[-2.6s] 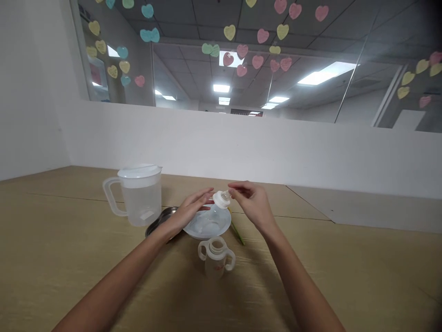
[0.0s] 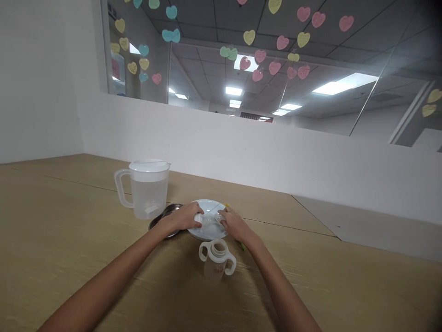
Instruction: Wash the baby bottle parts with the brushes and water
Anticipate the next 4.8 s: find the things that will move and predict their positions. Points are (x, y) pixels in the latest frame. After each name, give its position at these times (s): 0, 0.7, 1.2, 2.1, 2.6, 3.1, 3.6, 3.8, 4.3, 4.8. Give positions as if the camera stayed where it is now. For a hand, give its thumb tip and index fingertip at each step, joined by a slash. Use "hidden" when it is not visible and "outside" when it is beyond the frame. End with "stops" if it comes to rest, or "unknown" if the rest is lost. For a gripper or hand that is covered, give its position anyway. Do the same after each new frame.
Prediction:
clear plastic pitcher with white lid: (150, 189) (150, 189) (150, 189) (148, 175) (146, 167) (161, 195) (155, 201) (155, 199) (164, 200) (188, 221)
clear silicone nipple: (218, 219) (215, 225) stops
left hand: (200, 226)/(204, 215) (198, 226)/(201, 215) (196, 211)/(199, 207) unknown
right hand: (222, 222)/(217, 218) (222, 227)/(216, 225) (223, 220)/(219, 218) (243, 202)/(238, 202) (252, 197)/(248, 198) (255, 194)/(251, 200) (253, 195)/(251, 203) stops

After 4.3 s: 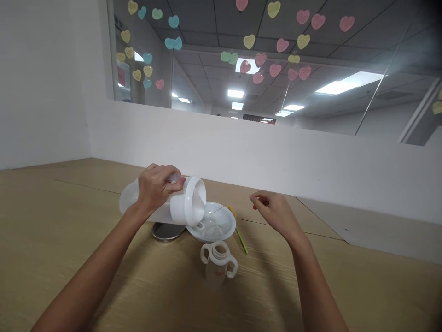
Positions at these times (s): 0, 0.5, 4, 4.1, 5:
clear plastic pitcher with white lid: (166, 202) (188, 222) hidden (150, 195) (151, 193)
left hand: (184, 176)/(177, 182) (203, 195)/(191, 199) unknown
right hand: (254, 198)/(251, 206) (253, 198)/(251, 205) (249, 202)/(247, 210) (249, 202)/(247, 211) (232, 233)/(236, 233)

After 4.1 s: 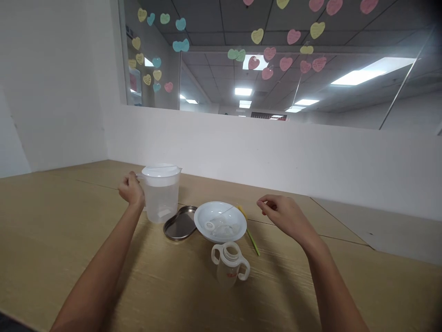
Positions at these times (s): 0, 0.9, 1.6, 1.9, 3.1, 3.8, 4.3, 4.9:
yellow sponge brush with green handle: (247, 229) (247, 225) (247, 224) (251, 224) (237, 200) (240, 201) (236, 200) (235, 199)
thin straw with white weight: hidden hidden hidden hidden (220, 193) (222, 195) (219, 194) (200, 196)
left hand: (132, 174)/(138, 180) (230, 216)/(229, 218) (231, 221)/(227, 223) (229, 217)/(227, 220) (219, 191)/(216, 201) (223, 191)/(221, 193) (221, 190)/(217, 199) (210, 187)/(207, 190)
right hand: (261, 202)/(259, 211) (243, 233)/(246, 233) (245, 234)/(248, 232) (250, 230)/(254, 230) (249, 217)/(247, 224) stops

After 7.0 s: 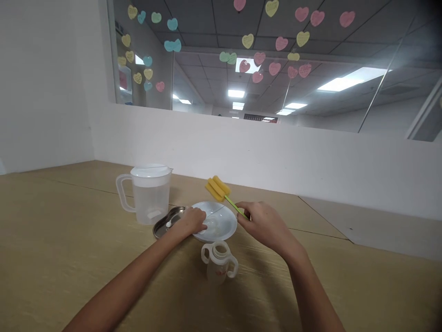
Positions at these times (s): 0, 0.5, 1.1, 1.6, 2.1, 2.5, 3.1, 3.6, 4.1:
yellow sponge brush with green handle: (227, 197) (227, 197) (225, 197) (225, 201) (225, 197) (229, 197) (237, 191) (231, 190) (240, 194)
clear dome bottle cap: (211, 223) (211, 221) (201, 192) (204, 194) (212, 195) (217, 193) (203, 185) (207, 190) (199, 186)
left hand: (206, 228)/(203, 222) (214, 224)/(208, 218) (207, 198)/(207, 174) (204, 201)/(216, 172) (212, 188)/(215, 179) (217, 198)/(217, 187) (206, 193)/(209, 179) (211, 197)/(206, 179) (206, 190)/(206, 176)
right hand: (241, 214)/(241, 224) (243, 214)/(242, 222) (240, 214)/(242, 225) (243, 215)/(238, 224) (245, 203)/(235, 199) (243, 205)/(236, 208) (255, 201)/(250, 205) (248, 203)/(246, 205) (258, 203)/(256, 212)

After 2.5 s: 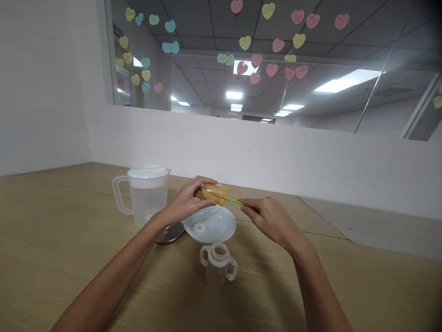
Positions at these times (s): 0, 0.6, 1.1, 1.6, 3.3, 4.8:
yellow sponge brush with green handle: (227, 198) (236, 192) (230, 191) (239, 195) (235, 198) (234, 197)
clear dome bottle cap: (215, 194) (200, 186) (205, 191) (197, 187) hidden (163, 229)
left hand: (216, 200)/(216, 188) (204, 194)/(207, 180) (209, 198)/(205, 180) (204, 191)/(204, 177) (162, 237)/(173, 224) (205, 238)/(210, 233)
right hand: (242, 206)/(235, 210) (254, 202)/(249, 206) (247, 204)/(245, 206) (258, 204)/(255, 213) (254, 207)/(255, 218) (252, 207)/(254, 218)

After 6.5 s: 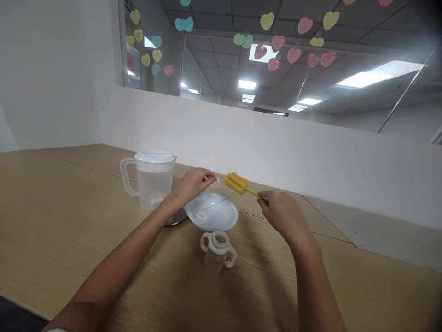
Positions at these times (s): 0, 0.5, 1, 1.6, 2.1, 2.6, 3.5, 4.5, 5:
yellow sponge brush with green handle: (247, 190) (238, 187) (230, 192) (231, 190) (235, 184) (233, 189) (239, 195) stops
left hand: (217, 181)/(217, 183) (215, 182)/(222, 181) (214, 179)/(211, 182) (215, 186)/(215, 184) (218, 179)/(220, 175) (221, 183)/(222, 179) (174, 220)/(173, 212) (182, 223)/(184, 214) unknown
right hand: (262, 200)/(262, 211) (255, 199)/(255, 207) (246, 202)/(248, 211) (248, 200)/(248, 209) (253, 197)/(251, 204) (249, 199)/(247, 206) (256, 203)/(251, 204) stops

